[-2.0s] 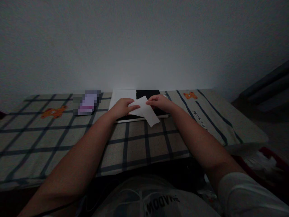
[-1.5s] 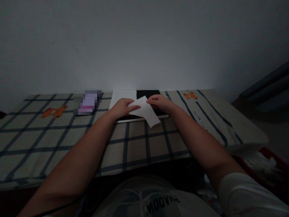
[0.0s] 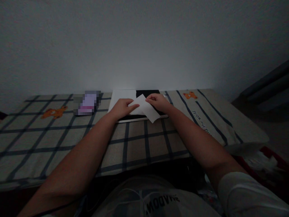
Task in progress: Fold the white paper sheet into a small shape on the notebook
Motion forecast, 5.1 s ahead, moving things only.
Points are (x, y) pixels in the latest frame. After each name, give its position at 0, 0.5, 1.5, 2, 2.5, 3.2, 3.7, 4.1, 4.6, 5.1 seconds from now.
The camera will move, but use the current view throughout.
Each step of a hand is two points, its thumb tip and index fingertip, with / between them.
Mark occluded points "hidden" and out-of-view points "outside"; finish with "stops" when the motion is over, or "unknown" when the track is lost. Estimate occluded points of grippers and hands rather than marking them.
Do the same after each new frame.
white paper sheet: (143, 107) (141, 106) (142, 108) (141, 109) (142, 109) (142, 111) (142, 112) (140, 108) (137, 104) (136, 103)
left hand: (139, 105)/(134, 109) (137, 101)/(133, 106) (139, 104)/(135, 107) (138, 104)/(134, 107) (138, 104)/(134, 107) (139, 106)/(135, 109) (140, 107)/(135, 109) (137, 104)/(133, 105) (133, 100)/(130, 101) (131, 97)/(129, 101)
right hand: (145, 100)/(146, 102) (144, 102)/(145, 104) (143, 105)/(147, 108) (142, 106)/(147, 108) (142, 103)/(146, 106) (143, 101)/(144, 105) (142, 104)/(146, 108) (142, 111)/(148, 112) (144, 111)/(148, 112) (146, 111)/(147, 111)

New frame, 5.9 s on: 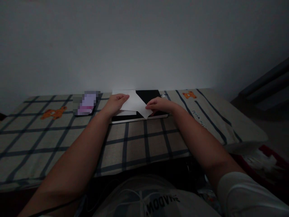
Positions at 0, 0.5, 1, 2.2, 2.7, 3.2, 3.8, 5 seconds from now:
white paper sheet: (136, 103) (136, 105) (137, 106) (141, 112) (141, 113) (141, 112) (140, 114) (137, 106)
left hand: (130, 96)/(129, 101) (133, 97)/(130, 104) (133, 98)/(131, 103) (138, 104)/(134, 109) (138, 105)/(135, 110) (138, 104)/(135, 109) (139, 107)/(135, 111) (133, 100)/(131, 103)
right hand: (145, 109)/(147, 110) (144, 107)/(148, 111) (143, 106)/(148, 110) (142, 102)/(143, 105) (142, 101)/(143, 103) (140, 102)/(143, 106) (141, 103)/(142, 106) (142, 107)/(144, 109)

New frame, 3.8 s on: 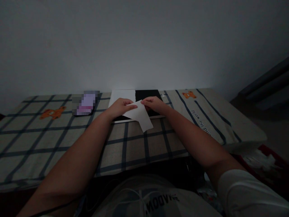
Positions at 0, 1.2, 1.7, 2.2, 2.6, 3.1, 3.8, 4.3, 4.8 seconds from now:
white paper sheet: (140, 114) (137, 106) (134, 102) (132, 100) (131, 99) (131, 99) (138, 105) (135, 108) (134, 109)
left hand: (139, 107)/(134, 111) (132, 100)/(130, 103) (129, 96)/(127, 100) (126, 95)/(124, 98) (126, 94)/(123, 97) (125, 94)/(122, 97) (133, 101)/(130, 104) (133, 97)/(128, 104) (131, 98)/(127, 105)
right hand: (140, 103)/(142, 106) (142, 106)/(144, 109) (144, 107)/(142, 107) (144, 106)/(144, 105) (146, 106)/(143, 104) (146, 103)/(149, 107) (144, 103)/(145, 105) (142, 104)/(142, 106) (142, 104)/(141, 105)

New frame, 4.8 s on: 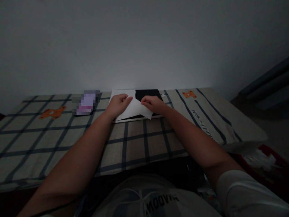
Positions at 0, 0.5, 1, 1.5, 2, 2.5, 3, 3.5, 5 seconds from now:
white paper sheet: (134, 108) (134, 111) (134, 111) (134, 110) (138, 104) (138, 101) (138, 99) (140, 98) (141, 107)
left hand: (131, 98)/(127, 104) (135, 100)/(132, 104) (134, 99)/(133, 104) (131, 97)/(131, 103) (134, 101)/(127, 105) (134, 104)/(123, 106) (132, 106)/(124, 106) (123, 96)/(122, 92) (139, 110)/(139, 102)
right hand: (142, 104)/(141, 105) (141, 105)/(141, 107) (141, 105)/(144, 108) (141, 104)/(143, 107) (144, 101)/(145, 104) (144, 101)/(147, 103) (147, 100)/(150, 102) (147, 103)/(152, 106) (145, 109)/(142, 102)

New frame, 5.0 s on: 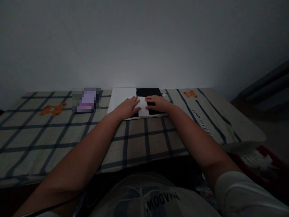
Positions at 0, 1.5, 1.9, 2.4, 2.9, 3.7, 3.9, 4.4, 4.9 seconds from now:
right hand: (146, 108)/(143, 101) (146, 98)/(146, 99) (147, 103)/(148, 103) (149, 110)/(150, 111) (149, 113)/(151, 114) (147, 97)/(147, 98) (147, 101)/(148, 102) (150, 115)/(151, 117) (142, 119)/(141, 110)

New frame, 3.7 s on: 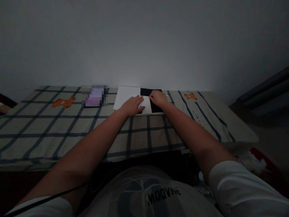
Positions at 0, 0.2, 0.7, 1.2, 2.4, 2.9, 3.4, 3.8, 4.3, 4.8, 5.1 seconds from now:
left hand: (144, 107)/(144, 99) (144, 107)/(143, 99) (144, 107)/(144, 99) (142, 104)/(143, 98) (138, 101)/(138, 99) (143, 106)/(144, 99) (144, 111)/(148, 104) (145, 109)/(146, 101) (141, 105)/(144, 101) stops
right hand: (150, 97)/(149, 98) (150, 100)/(150, 101) (152, 113)/(153, 115) (144, 116)/(143, 108) (150, 104)/(151, 105) (148, 105)/(149, 105) (154, 100)/(148, 95) (153, 100)/(149, 100) (152, 102)/(146, 103) stops

